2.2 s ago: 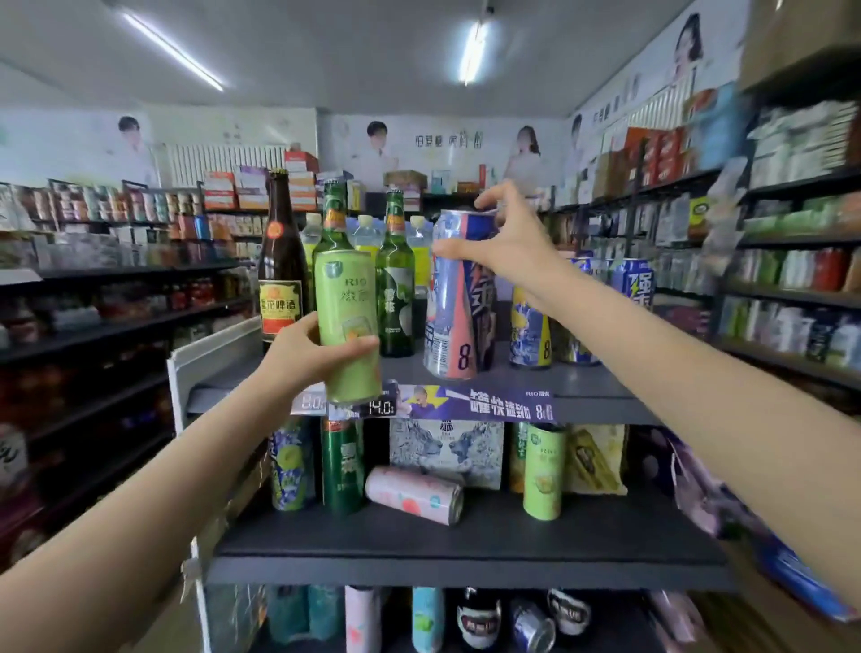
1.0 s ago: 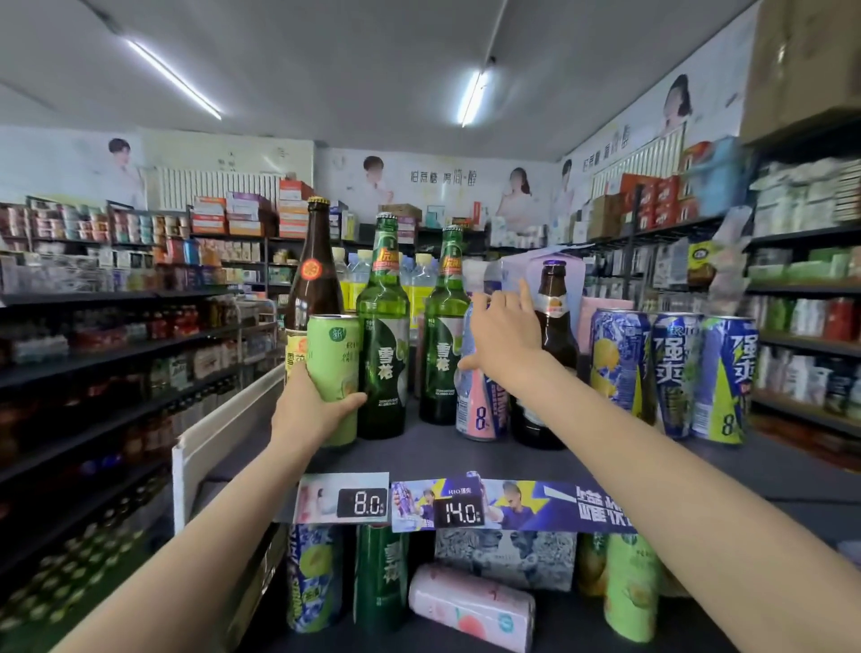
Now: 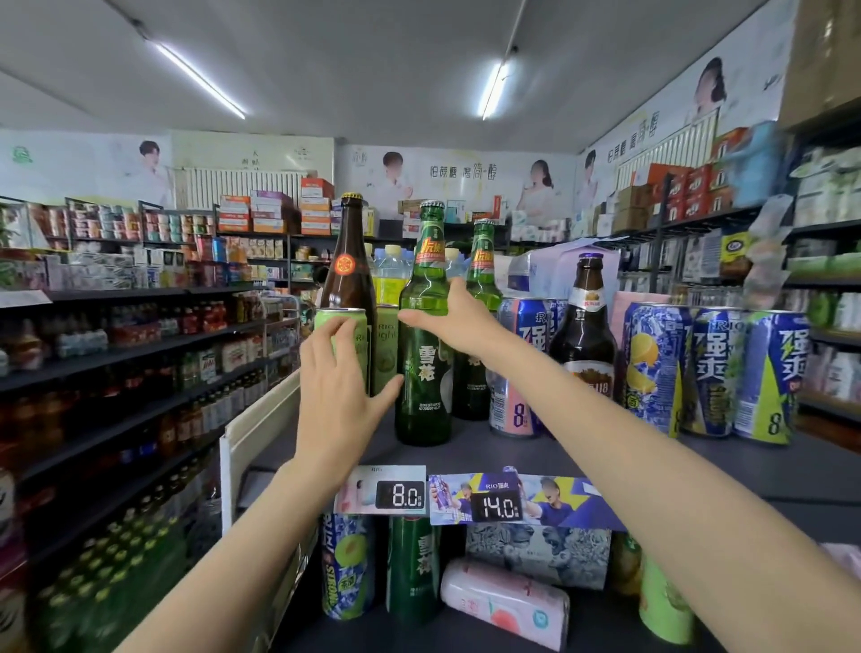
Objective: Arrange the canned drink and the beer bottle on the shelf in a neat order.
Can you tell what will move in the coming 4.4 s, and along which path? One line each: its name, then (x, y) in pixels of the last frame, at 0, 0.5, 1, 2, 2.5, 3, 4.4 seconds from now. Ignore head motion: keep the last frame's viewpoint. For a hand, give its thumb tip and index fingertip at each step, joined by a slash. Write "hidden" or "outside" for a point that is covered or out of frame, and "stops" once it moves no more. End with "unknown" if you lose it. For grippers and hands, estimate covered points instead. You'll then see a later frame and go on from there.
green Snow beer bottle: (425, 339) (433, 332) (425, 335) (422, 391) outside outside outside
green Snow beer bottle: (479, 310) (479, 331) (471, 328) (606, 299) outside outside outside
left hand: (392, 375)/(350, 322) (458, 362)/(402, 323) (452, 363)/(397, 323) (480, 417)/(412, 337) outside outside outside
right hand: (396, 308)/(454, 272) (460, 271)/(497, 260) (448, 307)/(479, 277) (583, 264)/(590, 210) outside outside outside

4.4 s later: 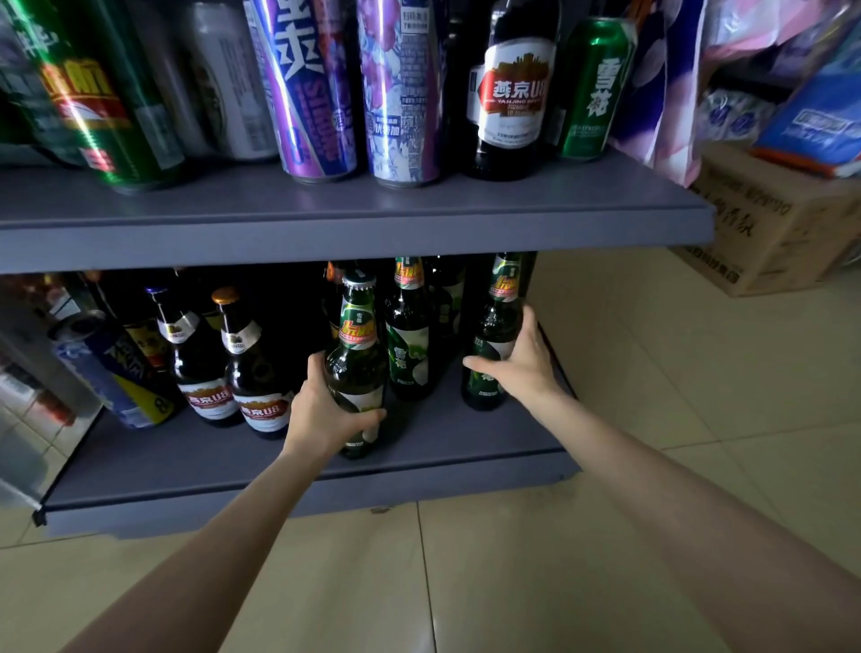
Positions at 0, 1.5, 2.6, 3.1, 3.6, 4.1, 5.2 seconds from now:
green Snow beer bottle: (355, 374) (362, 365) (506, 347) (516, 332) (509, 328) (515, 318) (515, 318)
green Snow beer bottle: (494, 339) (482, 304) (482, 304) (482, 304) (482, 304) (482, 304) hidden
green Snow beer bottle: (408, 337) (408, 337) (408, 337) (412, 323) (435, 322) (429, 317) (429, 317)
left hand: (384, 413)/(339, 355) (327, 447)/(322, 412) (402, 392)/(374, 343) (430, 371)/(393, 334) (457, 368)/(410, 343) (388, 412)/(370, 390) unknown
right hand: (465, 357)/(520, 303) (403, 391)/(420, 346) (477, 380)/(512, 336) (484, 385)/(519, 357) (482, 377)/(523, 351) (529, 411)/(552, 381) unknown

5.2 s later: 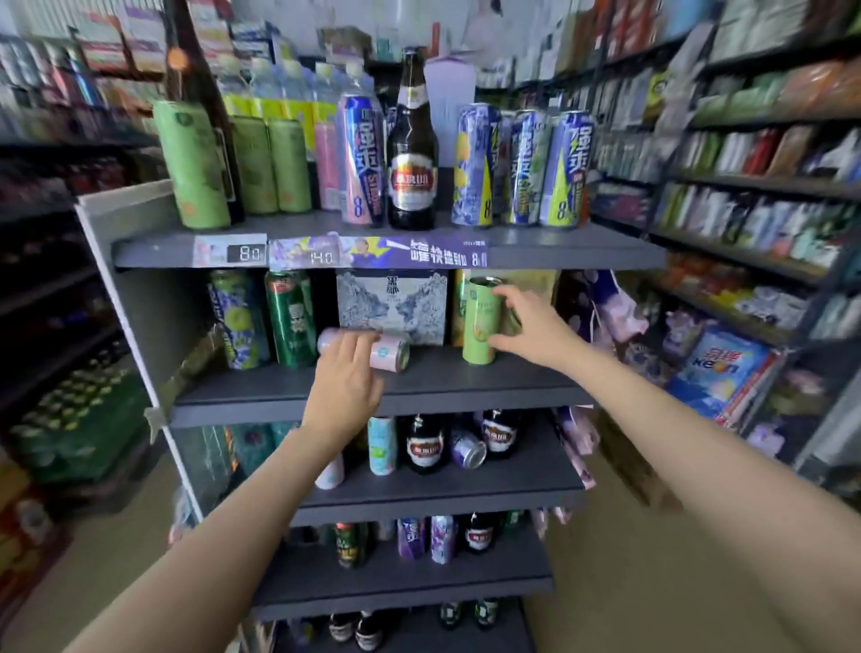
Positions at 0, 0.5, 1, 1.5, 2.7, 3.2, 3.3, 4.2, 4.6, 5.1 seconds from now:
pink peach RIO can: (369, 350) (369, 350) (362, 351) (371, 365) (212, 151) (219, 171) (218, 170) (264, 174) (285, 174) (294, 173)
light green RIO can: (482, 320) (477, 319) (458, 327) (450, 326) (354, 168) (316, 186) (306, 183) (285, 164) stops
left hand: (369, 376)/(371, 347) (335, 380)/(338, 344) (393, 333)/(383, 340) (394, 360)/(345, 347) (235, 177)/(199, 114) (243, 187)/(198, 124) (244, 190)/(195, 127) (279, 215)/(259, 186) (302, 213)/(266, 163) (309, 213)/(279, 173)
right hand: (487, 342)/(492, 291) (451, 318)/(479, 278) (445, 326)/(457, 285) (431, 325)/(462, 289) (295, 151)/(332, 107) (276, 212)/(315, 180) (266, 207)/(306, 179) (336, 155)/(340, 137) (352, 201)/(380, 171) (358, 197)/(378, 162)

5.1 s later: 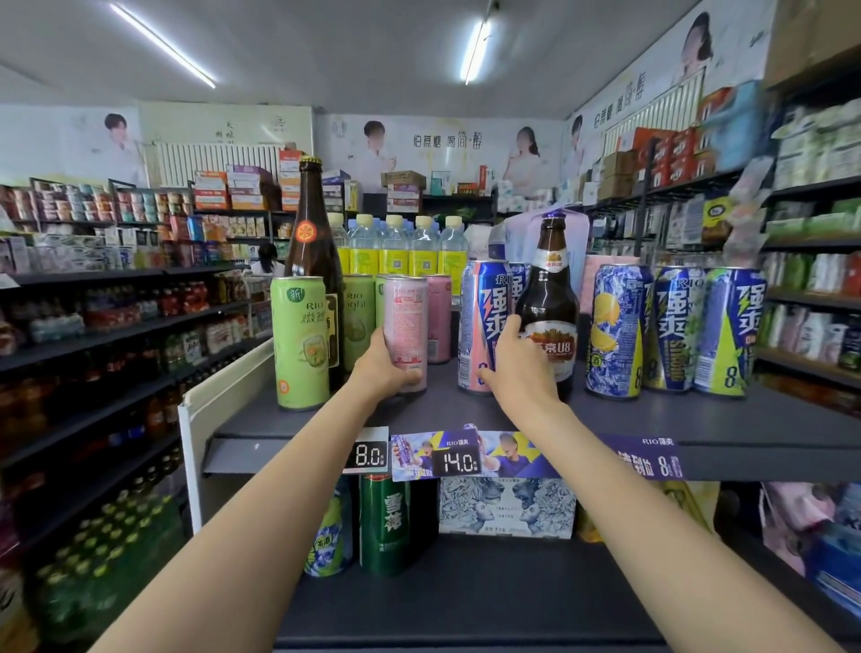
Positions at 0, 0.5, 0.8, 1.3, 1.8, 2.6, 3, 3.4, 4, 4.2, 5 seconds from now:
light green RIO can: (301, 342) (302, 336) (291, 339) (271, 338) (285, 339) (335, 332) (341, 338) stops
brown beer bottle with yellow label: (312, 256) (312, 256) (312, 256) (321, 283) (356, 290) (454, 289) (475, 258) outside outside outside outside
left hand: (422, 379)/(387, 331) (314, 332)/(258, 288) (312, 349)/(243, 286) (290, 350)/(217, 280) (299, 354)/(237, 278) (357, 338)/(285, 287) (305, 361)/(285, 320) outside outside outside outside
right hand: (484, 364)/(508, 325) (350, 348)/(376, 323) (317, 331)/(348, 308) (287, 323)/(338, 299) (306, 345)/(356, 305) (413, 309)/(459, 270) (427, 276)/(477, 223) outside/(424, 599) outside outside outside

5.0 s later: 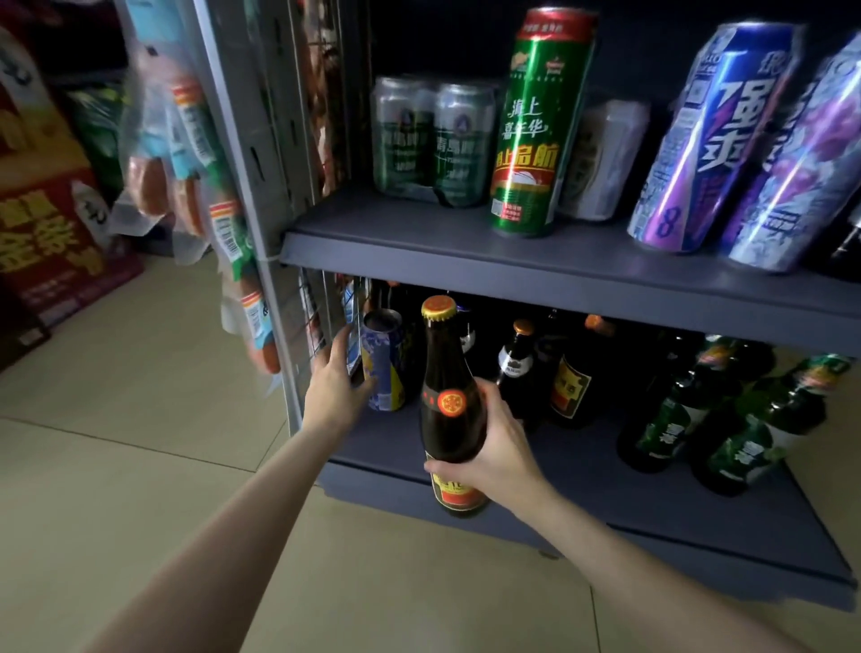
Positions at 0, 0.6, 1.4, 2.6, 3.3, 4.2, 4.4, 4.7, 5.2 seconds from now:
brown beer bottle with yellow label: (453, 415) (445, 394) (409, 379) hidden (385, 378) stops
blue and yellow tall can: (383, 359) (384, 358) (336, 451) (400, 203) hidden hidden hidden hidden hidden
left hand: (376, 377)/(346, 323) (403, 354)/(358, 316) (368, 455)/(332, 410) (474, 188)/(410, 164) unknown
right hand: (426, 467)/(458, 379) (414, 442)/(447, 372) (377, 415)/(424, 362) (682, 245)/(564, 223) unknown

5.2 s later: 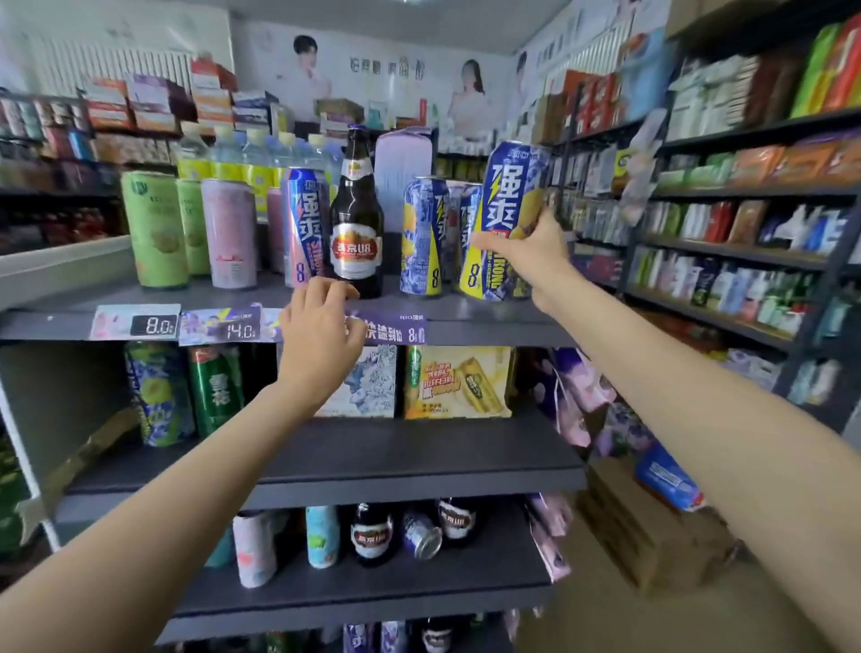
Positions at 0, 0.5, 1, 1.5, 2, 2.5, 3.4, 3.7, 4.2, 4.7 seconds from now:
blue and yellow tall can: (502, 221) (468, 240) hidden hidden hidden hidden (468, 243) stops
blue and purple tall can: (358, 638) (358, 638) (358, 638) (358, 638) (359, 627) outside (362, 245) (403, 232) (412, 242) (410, 242)
pale purple patterned tall can: (393, 637) (393, 637) (393, 637) (393, 637) (393, 634) outside (531, 207) (530, 245) (525, 245) (528, 217)
left hand: (348, 316)/(346, 297) (331, 338)/(330, 311) outside outside/(334, 615) (377, 633)/(352, 595) outside (393, 246)/(358, 182) (433, 224)/(396, 174) (439, 254)/(392, 211) (377, 263)/(347, 243)
right hand: (464, 236)/(506, 216) (449, 247)/(496, 230) (405, 633)/(406, 615) (378, 641)/(391, 590) (384, 633)/(398, 591) outside (509, 176)/(566, 124) (506, 212)/(549, 168) (504, 282)/(541, 254) (468, 240)/(481, 208)

